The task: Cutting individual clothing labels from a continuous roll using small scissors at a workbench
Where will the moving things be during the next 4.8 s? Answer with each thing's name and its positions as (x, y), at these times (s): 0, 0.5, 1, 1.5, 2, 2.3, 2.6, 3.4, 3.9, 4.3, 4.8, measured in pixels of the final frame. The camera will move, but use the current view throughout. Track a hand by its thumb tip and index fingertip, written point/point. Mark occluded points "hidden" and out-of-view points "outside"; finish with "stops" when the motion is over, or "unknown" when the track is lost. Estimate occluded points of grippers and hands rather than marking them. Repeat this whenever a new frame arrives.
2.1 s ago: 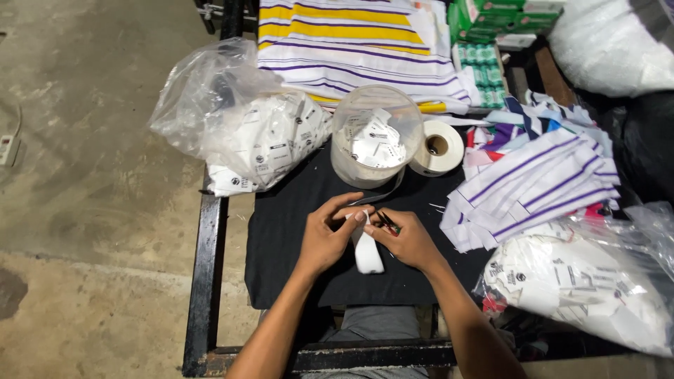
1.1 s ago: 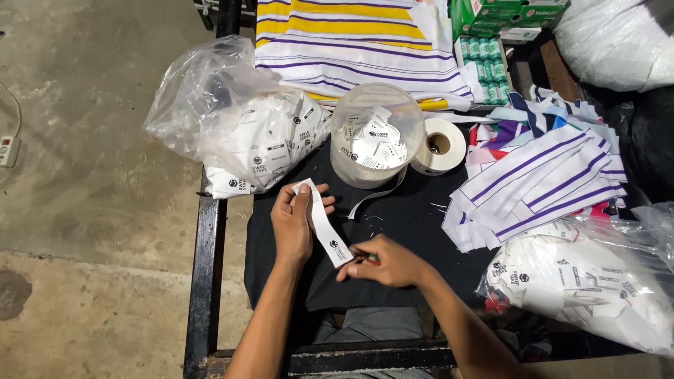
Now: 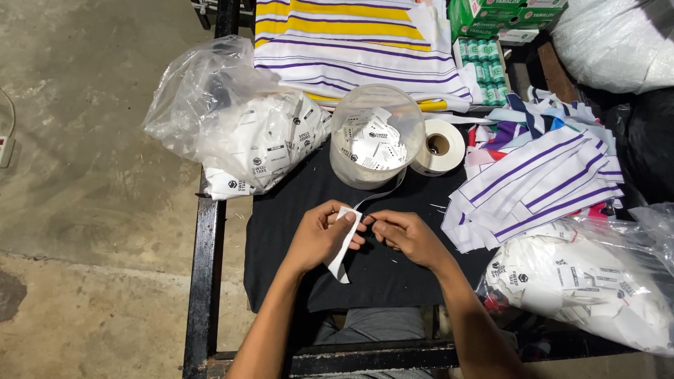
right hand: (377, 225)/(363, 223) (375, 225)/(363, 212) (372, 224)/(360, 212) stops

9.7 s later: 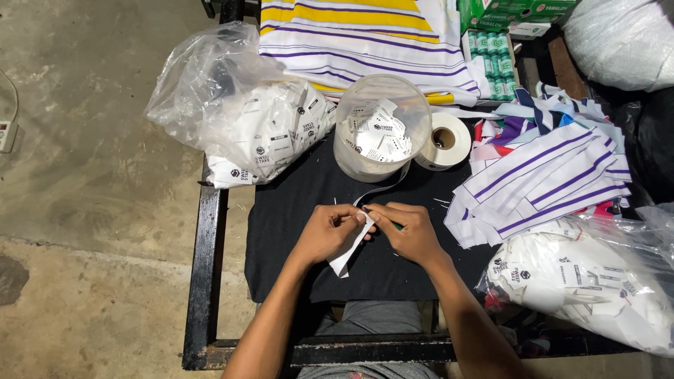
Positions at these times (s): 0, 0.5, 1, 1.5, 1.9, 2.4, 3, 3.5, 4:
small thread snips: (381, 217) (385, 209) (393, 210) (392, 209) (392, 211) (392, 210) (434, 183) (446, 187) (433, 193)
white printed clothing label: (351, 243) (352, 236) (348, 212) (416, 85) (391, 140) hidden hidden hidden hidden
left hand: (366, 218)/(373, 224) (365, 212)/(370, 202) (351, 175)/(354, 170) (408, 92)/(405, 73) (383, 125)/(397, 128) (378, 133)/(382, 124) (363, 205)/(359, 205) (370, 245)/(359, 245) (373, 251)/(364, 246)
right hand: (372, 213)/(360, 205) (381, 206)/(372, 201) (382, 206)/(374, 202) (380, 206)/(375, 202) (379, 206)/(373, 203) (379, 206)/(376, 208) (426, 174)/(422, 174) (439, 174)/(440, 176) (403, 190)/(411, 196)

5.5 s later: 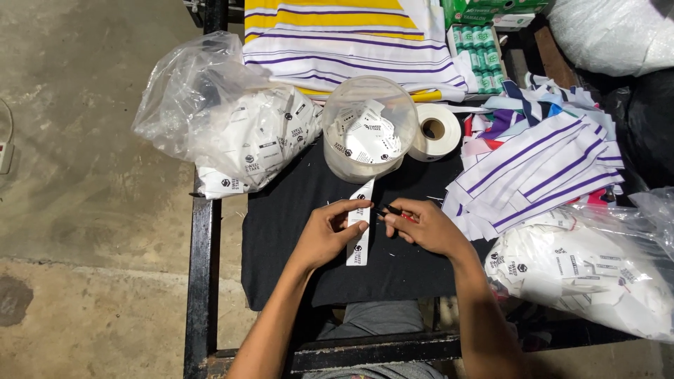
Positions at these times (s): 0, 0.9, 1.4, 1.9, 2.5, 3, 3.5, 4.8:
small thread snips: (396, 215) (384, 220) (394, 224) (381, 224) stops
right hand: (386, 217)/(380, 221) (387, 221)/(373, 218) (387, 212)/(393, 237) (385, 228)/(373, 221) (382, 229)/(370, 223) (383, 228)/(370, 222) (381, 229)/(367, 222) (379, 228)/(364, 221)

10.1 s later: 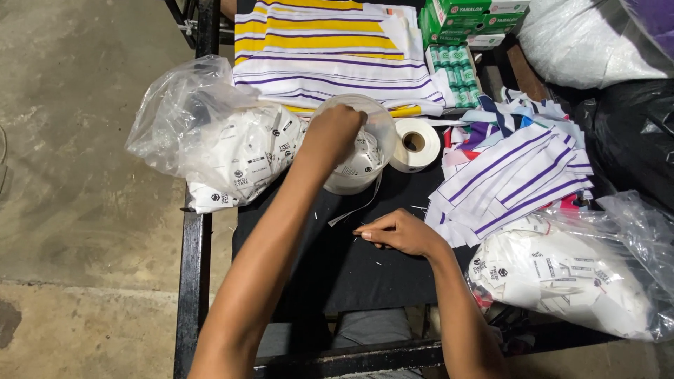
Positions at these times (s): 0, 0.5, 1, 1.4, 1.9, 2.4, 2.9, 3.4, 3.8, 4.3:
small thread snips: (363, 234) (365, 229) (365, 230) (366, 229) (361, 229) (363, 227) (375, 217) (379, 212) stops
right hand: (365, 237)/(356, 230) (366, 235)/(357, 229) (366, 235)/(357, 229) (366, 235)/(356, 229) (364, 234)/(354, 227) (364, 234)/(354, 229) (372, 224)/(364, 214) (371, 219)/(363, 209) stops

